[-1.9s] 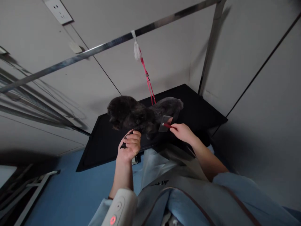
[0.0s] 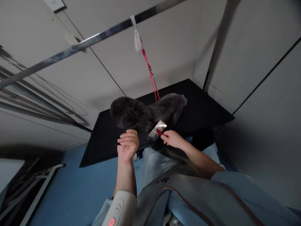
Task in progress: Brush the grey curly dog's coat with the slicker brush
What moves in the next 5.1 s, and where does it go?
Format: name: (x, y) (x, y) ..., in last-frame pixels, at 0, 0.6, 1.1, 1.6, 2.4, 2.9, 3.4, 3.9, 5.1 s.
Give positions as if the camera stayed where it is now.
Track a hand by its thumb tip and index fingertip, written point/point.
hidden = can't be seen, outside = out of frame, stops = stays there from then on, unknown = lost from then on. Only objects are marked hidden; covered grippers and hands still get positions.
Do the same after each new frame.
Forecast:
red-handled slicker brush: (158, 131) (154, 123) (166, 115) (145, 128) (154, 126) (155, 131) (152, 144) (161, 132) (180, 128)
grey curly dog: (149, 113) (145, 114) (142, 117) (134, 119) (140, 115) (147, 113) (148, 114) (151, 112) (156, 109)
left hand: (132, 133)/(125, 131) (128, 138)/(122, 136) (128, 139)/(125, 142) (126, 142)/(124, 146) (133, 146)/(135, 150) (137, 147)/(136, 153) (148, 150)/(143, 159) (153, 151)/(154, 151) (165, 137)/(165, 139)
right hand: (159, 134)/(160, 139) (161, 132)/(161, 134) (167, 117)/(168, 118) (156, 118)/(156, 120) (157, 130)/(156, 129) (163, 133)/(162, 133) (163, 136)/(162, 136) (165, 133)/(166, 133) (169, 132)/(167, 134)

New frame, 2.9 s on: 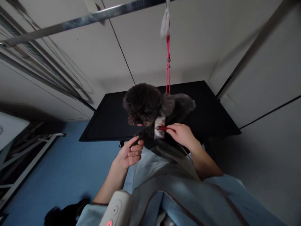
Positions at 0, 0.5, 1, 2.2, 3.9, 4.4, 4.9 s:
red-handled slicker brush: (160, 128) (154, 139) (165, 130) (186, 131) (188, 125) (185, 125) (187, 114)
grey curly dog: (158, 108) (159, 109) (161, 107) (166, 106) (200, 107) (207, 104) (230, 91)
left hand: (139, 138)/(138, 144) (149, 144)/(143, 152) (154, 147)/(155, 146) (168, 136)/(167, 137) (183, 111)/(185, 120) (191, 109)/(188, 107) (208, 95)/(210, 92)
right hand: (168, 131)/(166, 131) (167, 134)/(165, 134) (170, 132)/(170, 133) (173, 132)/(171, 133) (185, 134)/(183, 139) (185, 125)/(185, 126) (185, 112)/(183, 110)

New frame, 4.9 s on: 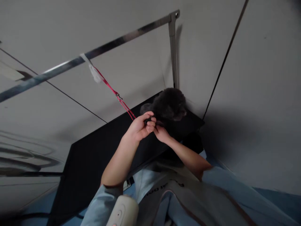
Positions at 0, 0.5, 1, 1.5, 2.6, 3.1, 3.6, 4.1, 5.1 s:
red-handled slicker brush: (154, 133) (147, 122) (147, 109) (152, 116) (152, 83) (158, 113) (146, 115) (138, 131) (186, 122)
grey curly dog: (165, 109) (157, 97) (151, 83) (150, 82) (133, 88) (137, 91) (133, 88) (128, 103) (197, 106)
left hand: (153, 118)/(152, 116) (143, 98)/(141, 97) (135, 80)/(132, 76) (132, 74)/(130, 71) (152, 97)/(145, 79) (166, 69)/(158, 76) (155, 51)/(153, 65) (129, 71)/(134, 85) (274, 53)/(251, 66)
right hand: (151, 133)/(149, 131) (145, 125)/(144, 128) (143, 113)/(143, 118) (151, 116)/(151, 121) (139, 85)/(137, 80) (155, 113)/(156, 117) (148, 110)/(146, 119) (135, 133)/(135, 139) (187, 128)/(187, 125)

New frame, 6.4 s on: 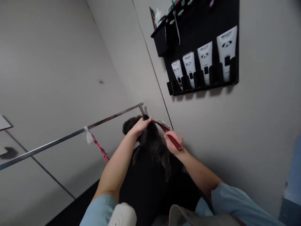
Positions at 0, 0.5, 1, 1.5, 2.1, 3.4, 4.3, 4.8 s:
red-handled slicker brush: (165, 129) (148, 134) (148, 159) (154, 158) (147, 168) (150, 181) (164, 170) (165, 171)
grey curly dog: (150, 140) (148, 137) (149, 145) (143, 154) (140, 159) (139, 165) (147, 165) (145, 161)
left hand: (153, 117)/(154, 123) (140, 122)/(145, 126) (136, 150)/(140, 152) (120, 159)/(124, 162) (111, 173)/(114, 174) (133, 197)/(137, 202) (133, 178)/(136, 179) (140, 168)/(144, 165)
right hand: (159, 137)/(158, 135) (156, 131)/(156, 130) (155, 151)/(155, 153) (158, 160)/(158, 161) (155, 164)/(156, 166) (151, 175)/(153, 177) (165, 167)/(167, 170) (168, 166)/(171, 168)

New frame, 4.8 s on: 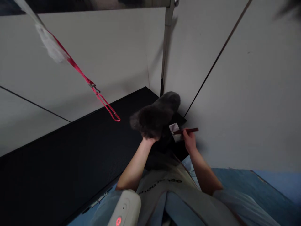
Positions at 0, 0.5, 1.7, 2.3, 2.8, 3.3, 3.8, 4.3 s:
red-handled slicker brush: (177, 132) (160, 122) (164, 137) (171, 140) (171, 146) (185, 149) (181, 132) (199, 95)
grey curly dog: (156, 116) hidden hidden (161, 120) (163, 117) (165, 118) (169, 109) (174, 107)
right hand: (183, 130)/(183, 131) (165, 115)/(165, 113) (169, 118)/(169, 115) (175, 136)/(174, 132) (183, 146)/(183, 141) (193, 147)/(193, 148) (178, 141)/(174, 140) (184, 106)/(183, 109)

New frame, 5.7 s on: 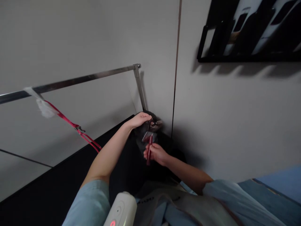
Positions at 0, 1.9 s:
red-handled slicker brush: (150, 139) (131, 173)
grey curly dog: (149, 130) (138, 136)
left hand: (154, 118)/(152, 123) (119, 138)/(123, 140)
right hand: (149, 145)/(148, 149) (131, 172)/(135, 176)

